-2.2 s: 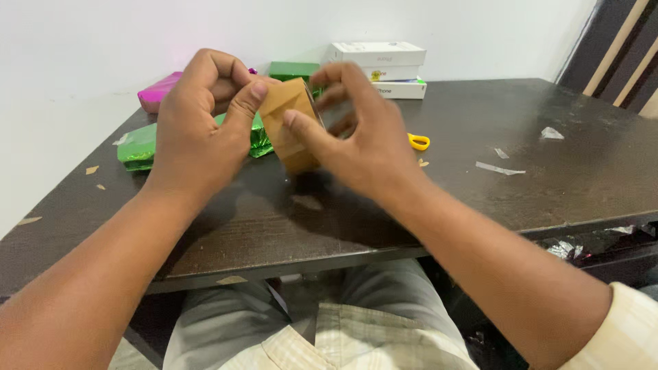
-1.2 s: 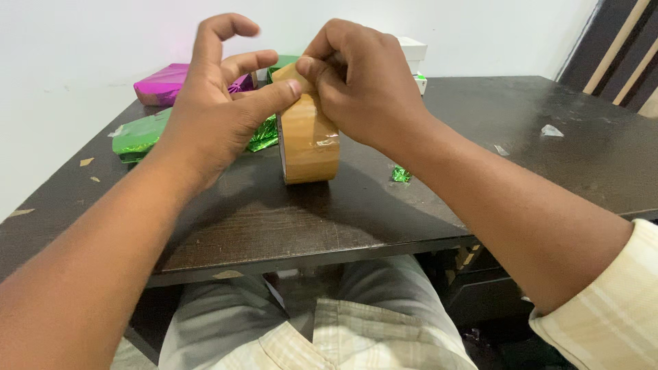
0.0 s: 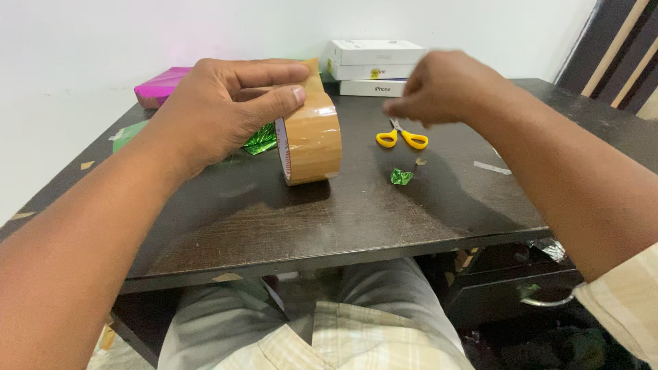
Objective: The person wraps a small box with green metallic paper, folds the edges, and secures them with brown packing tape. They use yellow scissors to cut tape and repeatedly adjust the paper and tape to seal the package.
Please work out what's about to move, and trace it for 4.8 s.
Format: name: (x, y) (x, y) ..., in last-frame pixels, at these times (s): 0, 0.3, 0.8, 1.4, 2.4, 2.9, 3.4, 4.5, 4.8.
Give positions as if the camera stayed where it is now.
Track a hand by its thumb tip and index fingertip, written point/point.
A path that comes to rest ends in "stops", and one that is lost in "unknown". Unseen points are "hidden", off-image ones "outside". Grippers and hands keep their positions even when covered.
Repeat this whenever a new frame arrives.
yellow-handled scissors: (400, 135) (397, 136) (405, 139) (403, 111) (405, 76) (366, 96) (360, 90) stops
left hand: (300, 99)/(303, 75) (300, 97)/(303, 77) (299, 99)/(301, 74) (298, 102)/(298, 76) (299, 110)/(304, 76) (300, 114)/(306, 74) stops
right hand: (387, 110)/(411, 109) (400, 142)/(415, 140) (412, 146)/(408, 133) (400, 133)/(402, 109) (413, 104)/(391, 76) (385, 120)/(365, 94) (378, 99)/(355, 88) (387, 99)/(355, 92) (385, 100)/(360, 88)

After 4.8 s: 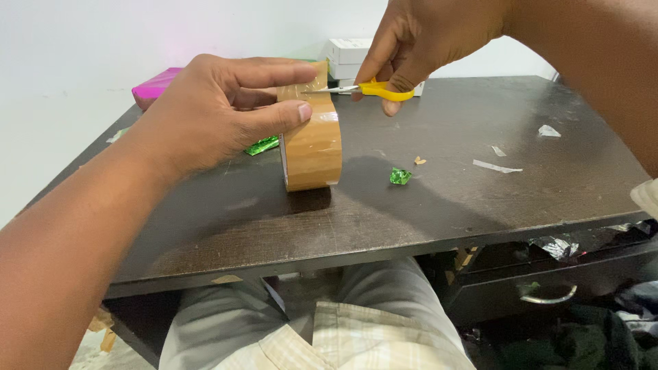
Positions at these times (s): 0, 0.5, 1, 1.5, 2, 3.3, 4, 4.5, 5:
yellow-handled scissors: (370, 89) (369, 91) (385, 82) (369, 91) (367, 89) (379, 87) (418, 147) stops
piece of brown tape: hidden hidden hidden hidden hidden (306, 53) (292, 51) (294, 51) (297, 56)
left hand: (306, 120)/(314, 74) (305, 119)/(312, 74) (308, 121)/(316, 75) (308, 120)/(318, 74) (306, 121)/(314, 77) (310, 119)/(310, 49) (307, 117)/(313, 104) (307, 119)/(313, 107) (309, 120)/(314, 110)
right hand: (390, 102)/(365, 90) (394, 99)/(362, 86) (399, 110)/(376, 82) (385, 111)/(361, 93) (385, 108)/(359, 90) (397, 110)/(378, 100) (337, 42)/(333, 46) (320, 31)/(324, 38) (315, 43)/(315, 42)

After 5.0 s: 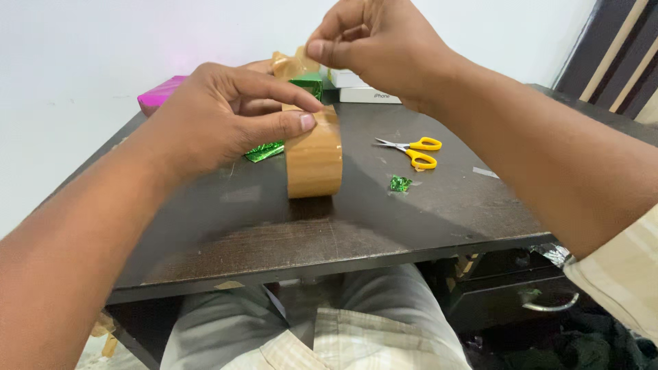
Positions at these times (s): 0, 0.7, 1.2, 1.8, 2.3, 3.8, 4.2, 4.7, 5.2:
brown packing tape roll: (314, 151) (324, 131) (391, 118) (408, 114) stops
flat box in green metallic paper: (263, 151) (263, 151) (231, 135) (243, 134) (237, 134) (219, 132) (221, 135) (220, 134) (236, 131)
piece of brown tape: (294, 63) (332, 31) (376, 60) (231, 91) (246, 69) (258, 82) (252, 77) (252, 70) (251, 68)
left hand: (306, 126)/(311, 116) (284, 88)/(242, 19) (250, 179)/(236, 130) (247, 169)/(239, 146) (264, 158)/(257, 147) (270, 151)/(263, 142) (265, 139)/(256, 131) (261, 142)/(257, 133) (267, 151)/(244, 125)
right hand: (311, 50)/(312, 49) (320, 117)/(349, 35) (402, 130)/(390, 56) (292, 155)/(253, 80) (300, 138)/(272, 66) (300, 124)/(274, 72) (287, 152)/(275, 72) (278, 139)/(270, 67) (280, 136)/(272, 65)

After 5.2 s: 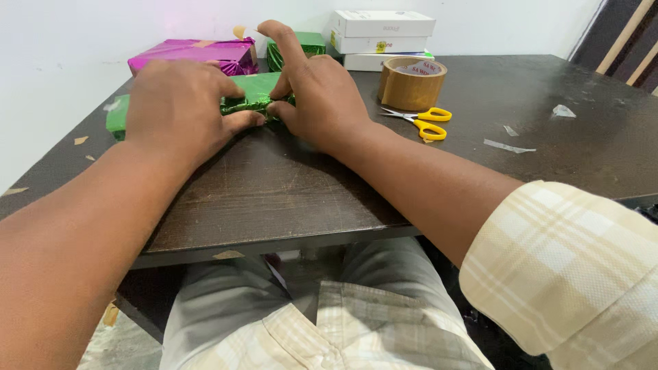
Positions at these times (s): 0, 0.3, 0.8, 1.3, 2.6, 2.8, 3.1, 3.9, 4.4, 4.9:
piece of brown tape: (242, 32) (231, 37) (226, 32) (228, 31) (267, 112) (264, 110) (266, 108) stops
left hand: (260, 125)/(236, 97) (250, 112)/(235, 99) (245, 105)/(232, 99) (269, 138)/(234, 97) (251, 108)/(237, 99) (249, 107)/(237, 98) (250, 105)/(238, 96) (245, 102)/(233, 99) (260, 127)/(238, 102) (248, 108)/(238, 100)
right hand: (275, 108)/(264, 28) (277, 117)/(257, 36) (276, 117)/(248, 31) (276, 116)/(250, 31) (271, 102)/(282, 95) (268, 113)/(276, 95) (267, 117)/(273, 93) (264, 117)/(273, 85) (262, 108)/(273, 84) (272, 85)/(276, 82)

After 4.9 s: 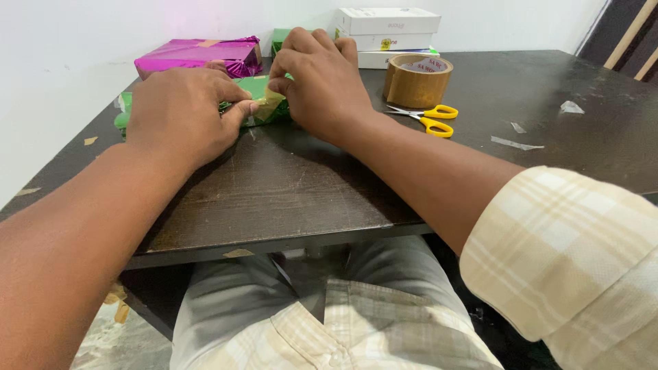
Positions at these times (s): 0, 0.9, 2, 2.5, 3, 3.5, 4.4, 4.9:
flat box in green metallic paper: (226, 104) (225, 99) (225, 125) (282, 125) (271, 53) (262, 54) (252, 70) (240, 78)
piece of brown tape: (268, 104) (262, 102) (293, 91) (293, 91) hidden hidden hidden hidden
left hand: (251, 108)/(242, 99) (248, 105)/(241, 94) (203, 104)/(190, 98) (230, 142)/(247, 107) (261, 109)/(238, 58) (243, 84)/(231, 47) (258, 90)/(241, 38) (232, 70)/(232, 55)
right hand: (275, 84)/(279, 82) (295, 116)/(261, 96) (313, 105)/(307, 85) (341, 114)/(320, 82) (312, 87)/(328, 26) (293, 77)/(289, 45) (283, 88)/(299, 35) (276, 114)/(282, 55)

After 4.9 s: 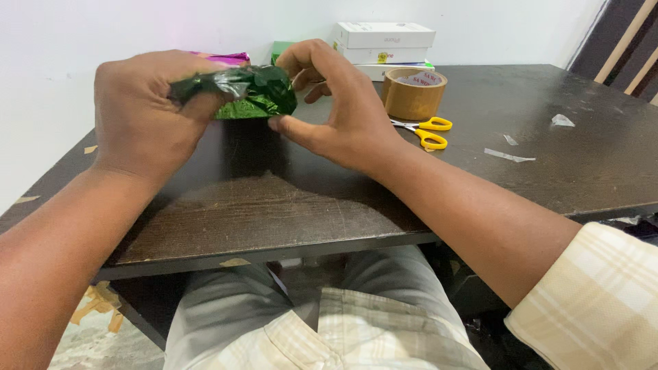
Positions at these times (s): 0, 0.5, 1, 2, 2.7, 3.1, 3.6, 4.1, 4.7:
flat box in green metallic paper: (243, 92) (270, 76) (264, 83) (274, 121) (275, 116) stops
left hand: (236, 85)/(236, 72) (259, 64)/(253, 60) (260, 68)/(250, 78) (270, 108)/(270, 102) (271, 136)/(264, 100) (248, 102)/(250, 98) (245, 95)/(249, 108) stops
right hand: (278, 127)/(283, 70) (266, 114)/(291, 57) (290, 81)/(307, 84) (294, 95)/(300, 108) (293, 91)/(300, 103) (277, 127)/(292, 82) (276, 119)/(290, 103) (288, 88)/(298, 72) (278, 109)/(297, 94)

